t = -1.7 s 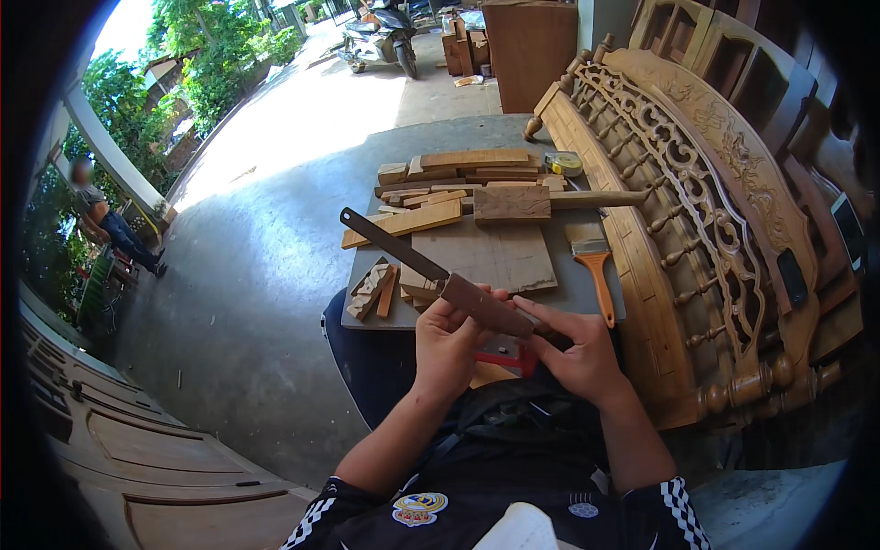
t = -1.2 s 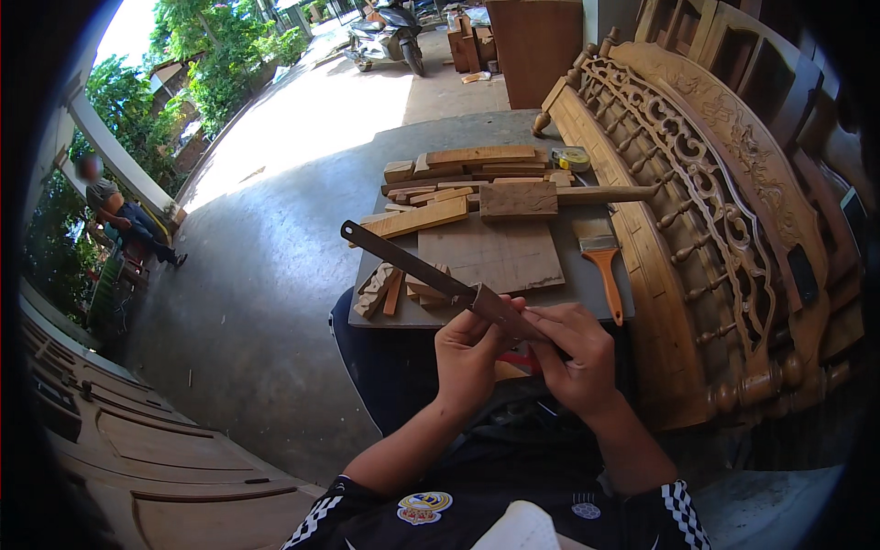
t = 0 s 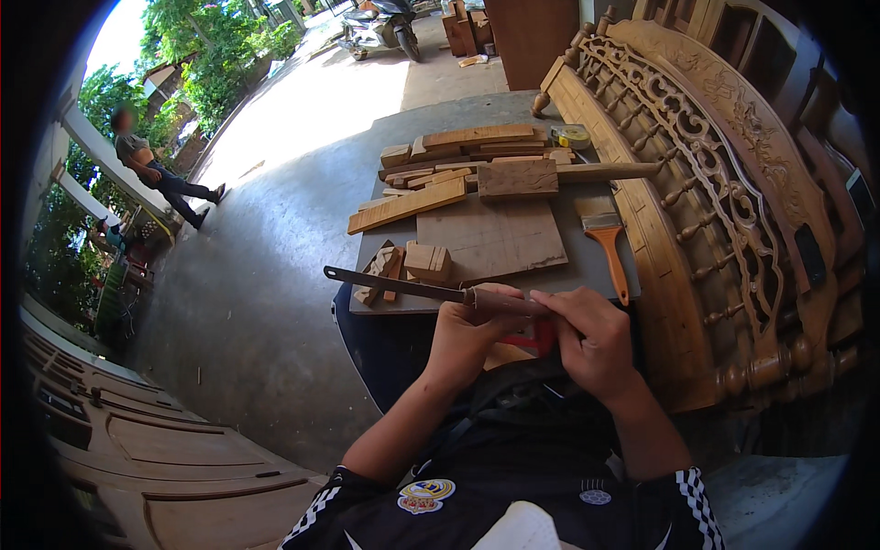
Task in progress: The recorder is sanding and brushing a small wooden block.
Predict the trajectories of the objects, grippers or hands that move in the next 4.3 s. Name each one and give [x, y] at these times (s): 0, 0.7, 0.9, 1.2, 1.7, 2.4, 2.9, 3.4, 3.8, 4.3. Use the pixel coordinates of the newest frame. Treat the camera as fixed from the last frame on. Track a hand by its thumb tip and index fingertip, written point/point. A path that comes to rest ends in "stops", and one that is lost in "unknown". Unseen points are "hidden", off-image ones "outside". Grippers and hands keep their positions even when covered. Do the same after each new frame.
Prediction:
small hand saw with wooden handle: [451, 294] [456, 281] [457, 281] [449, 300] [462, 300] [489, 321] [496, 317] [495, 319] [499, 314] [494, 305]
left hand: [514, 308]/[514, 289] [519, 305]/[518, 286] [515, 304]/[513, 281] [518, 319]/[518, 297] [519, 344]/[523, 312] [530, 386]/[536, 361] [529, 387]/[536, 368] [530, 386]/[535, 370] [536, 379]/[540, 358] [534, 369]/[536, 346]
right hand: [558, 315]/[540, 289] [545, 324]/[534, 296] [538, 328]/[532, 297] [541, 328]/[532, 306] [544, 346]/[531, 322] [551, 394]/[540, 367] [554, 392]/[539, 368] [558, 396]/[541, 371] [554, 394]/[535, 356] [557, 388]/[536, 352]

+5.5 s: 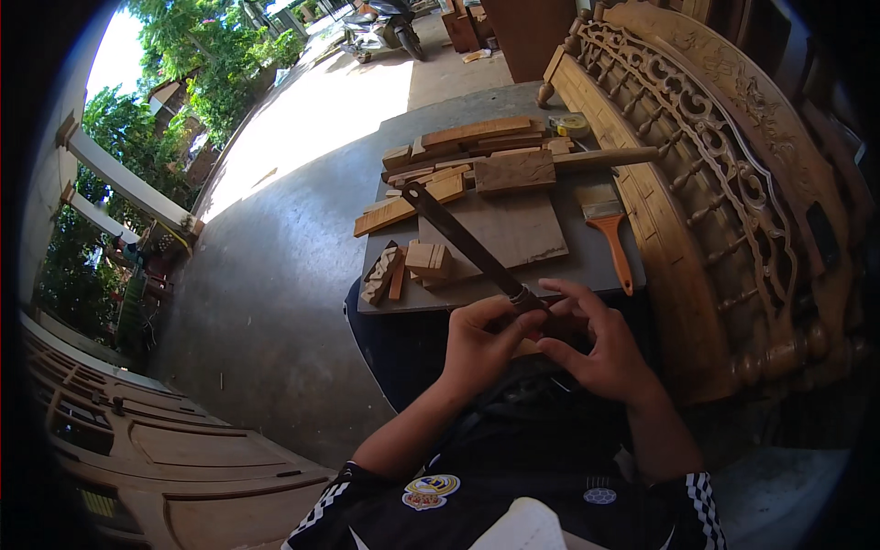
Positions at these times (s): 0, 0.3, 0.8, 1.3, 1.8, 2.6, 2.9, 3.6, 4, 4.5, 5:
small hand saw with wooden handle: [509, 286] [527, 283] [531, 276] [520, 256] [506, 237] [513, 238] [514, 240] [512, 240] [513, 245] [511, 243] [499, 230]
small wooden block: [433, 260] [433, 260] [436, 252] [483, 240] [483, 239] [492, 245] [492, 245] [490, 242] [481, 234] stops
left hand: [540, 319]/[542, 311] [526, 310]/[532, 288] [431, 266]/[421, 232] [494, 255]/[481, 227] [497, 255]/[481, 227] [449, 425]/[487, 417] [466, 456]/[489, 459] [500, 246]/[485, 226] [497, 244]/[478, 222] stops
right hand: [542, 346]/[546, 289] [555, 331]/[545, 282] [556, 314]/[543, 288] [541, 304]/[533, 244] [538, 301]/[519, 239] [546, 312]/[530, 249] [544, 308]/[528, 245] [545, 311]/[528, 246] [555, 321]/[541, 261] [553, 306]/[544, 263] [543, 292]/[528, 252]

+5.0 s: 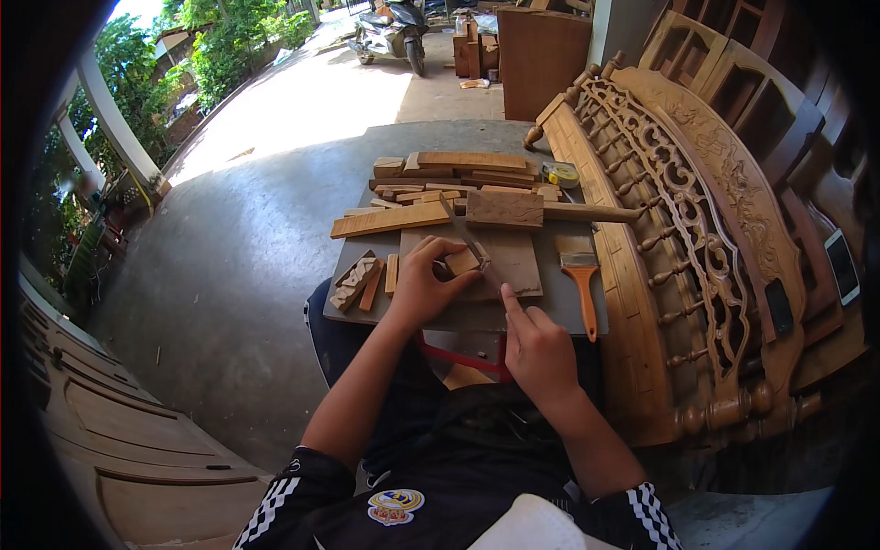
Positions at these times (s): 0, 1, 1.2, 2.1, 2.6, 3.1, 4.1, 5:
small hand saw with wooden handle: [483, 261] [483, 258] [483, 258] [474, 249] [479, 255] [494, 279] [503, 287] [491, 268]
right hand: [514, 327]/[507, 288] [509, 321]/[503, 272] [502, 309]/[502, 271] [493, 302]/[494, 264] [485, 284]/[497, 283] [513, 320]/[517, 312] [521, 325]/[526, 317] [510, 305]/[514, 300]

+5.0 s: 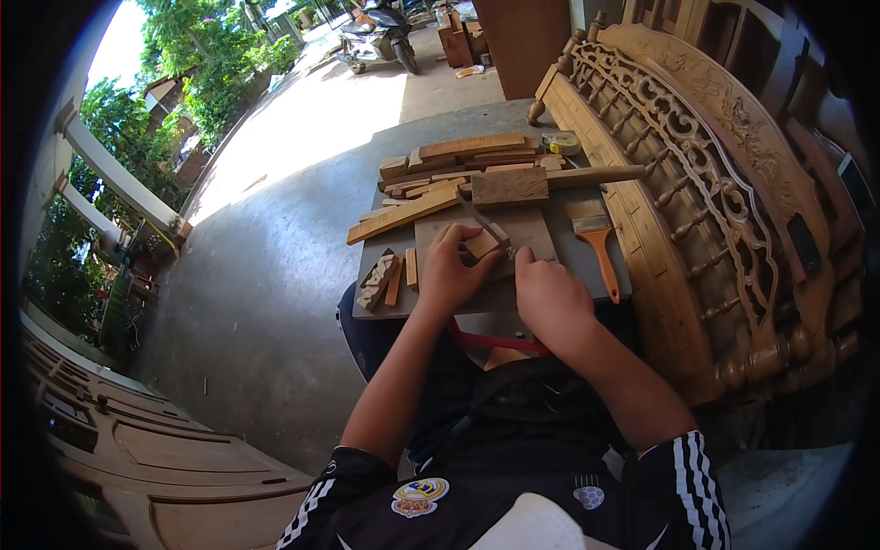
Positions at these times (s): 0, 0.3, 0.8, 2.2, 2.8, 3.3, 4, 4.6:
small hand saw with wooden handle: [505, 245] [552, 290] [501, 240] [527, 265] [505, 245] [531, 265] [513, 249] [523, 247]
left hand: [497, 253]/[475, 234] [498, 253]/[476, 234] [497, 254]/[477, 234] [496, 254]/[454, 210] [497, 254]/[458, 220] [498, 253]/[462, 223] [500, 253]/[470, 223] [491, 248]/[451, 203]
right hand: [529, 279]/[533, 272] [577, 328]/[584, 317] [526, 275]/[529, 264] [556, 301]/[557, 286] [532, 272]/[534, 269] [560, 297]/[564, 289] [536, 274]/[539, 264] [534, 266]/[546, 261]

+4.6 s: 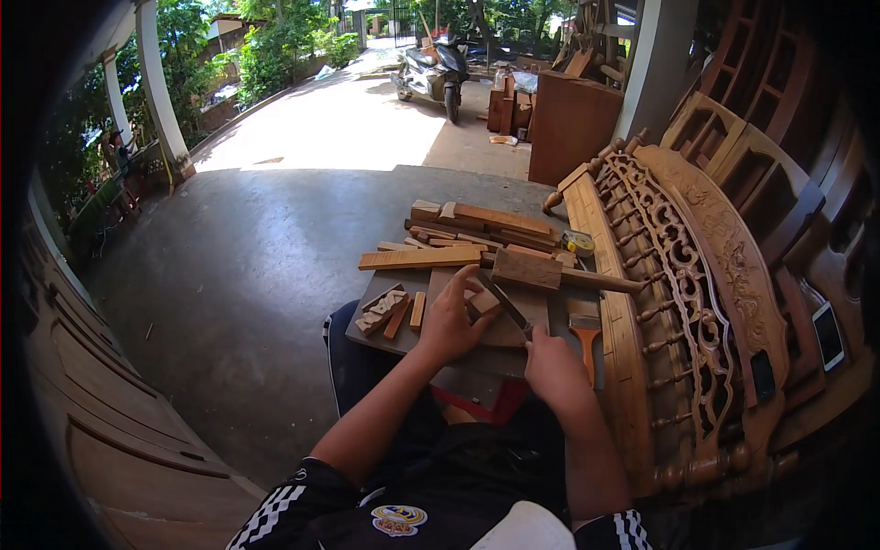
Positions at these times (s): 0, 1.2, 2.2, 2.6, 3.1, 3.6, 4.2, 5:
small hand saw with wooden handle: [524, 324] [525, 351] [527, 330] [545, 355] [542, 359] [528, 348] [517, 332] [504, 308]
small wooden block: [485, 302] [489, 322] [494, 311] [497, 312] [495, 312] [496, 316] [493, 312] [487, 312]
left hand: [495, 317]/[475, 265] [498, 333]/[487, 277] [503, 323]/[486, 282] [499, 324]/[483, 281] [500, 324]/[483, 284] [502, 329]/[488, 289] [500, 325]/[483, 290] [495, 328]/[482, 294]
right hand: [529, 344]/[539, 342] [528, 376]/[539, 375] [533, 348]/[543, 349] [552, 379]/[562, 376] [541, 385]/[551, 382] [528, 373]/[538, 371] [528, 366]/[533, 358] [510, 344]/[515, 335]

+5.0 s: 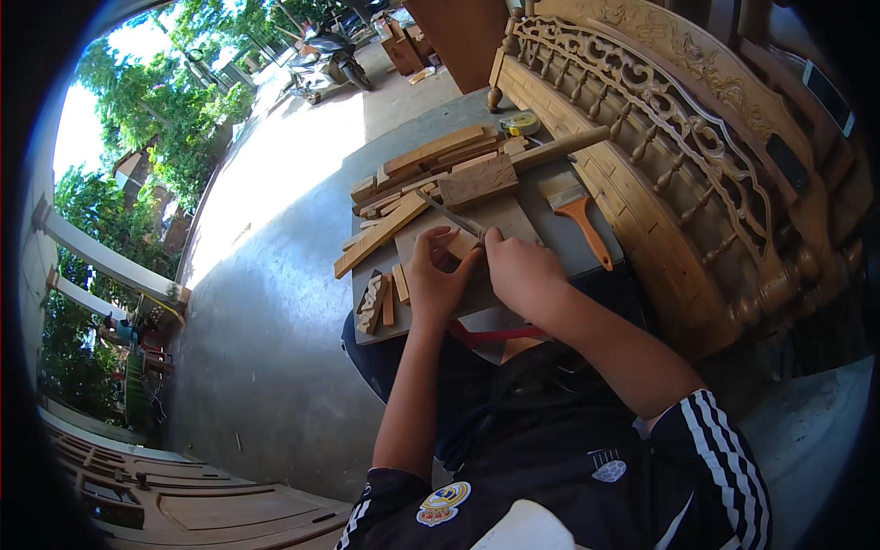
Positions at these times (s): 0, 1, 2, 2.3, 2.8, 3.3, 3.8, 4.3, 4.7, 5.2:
small hand saw with wooden handle: [476, 231] [484, 233] [501, 241] [513, 257] [508, 241] [495, 236] [550, 262] [531, 255] [486, 232] [519, 249]
small wooden block: [463, 245] [467, 246] [485, 257] [494, 273] [489, 257] [480, 249] [481, 245] [478, 244] stops
left hand: [480, 255]/[448, 231] [483, 254]/[456, 235] [499, 265]/[473, 249] [508, 275]/[479, 256] [504, 270]/[477, 245] [499, 257]/[472, 241] [495, 253]/[466, 244] stops
right hand: [502, 262]/[504, 249] [501, 255]/[510, 248] [518, 265]/[531, 253] [530, 278]/[543, 267] [525, 264]/[538, 253] [511, 260]/[526, 253] [573, 289]/[586, 280] [547, 279]/[561, 271] [505, 251]/[519, 242] [536, 268]/[549, 262]

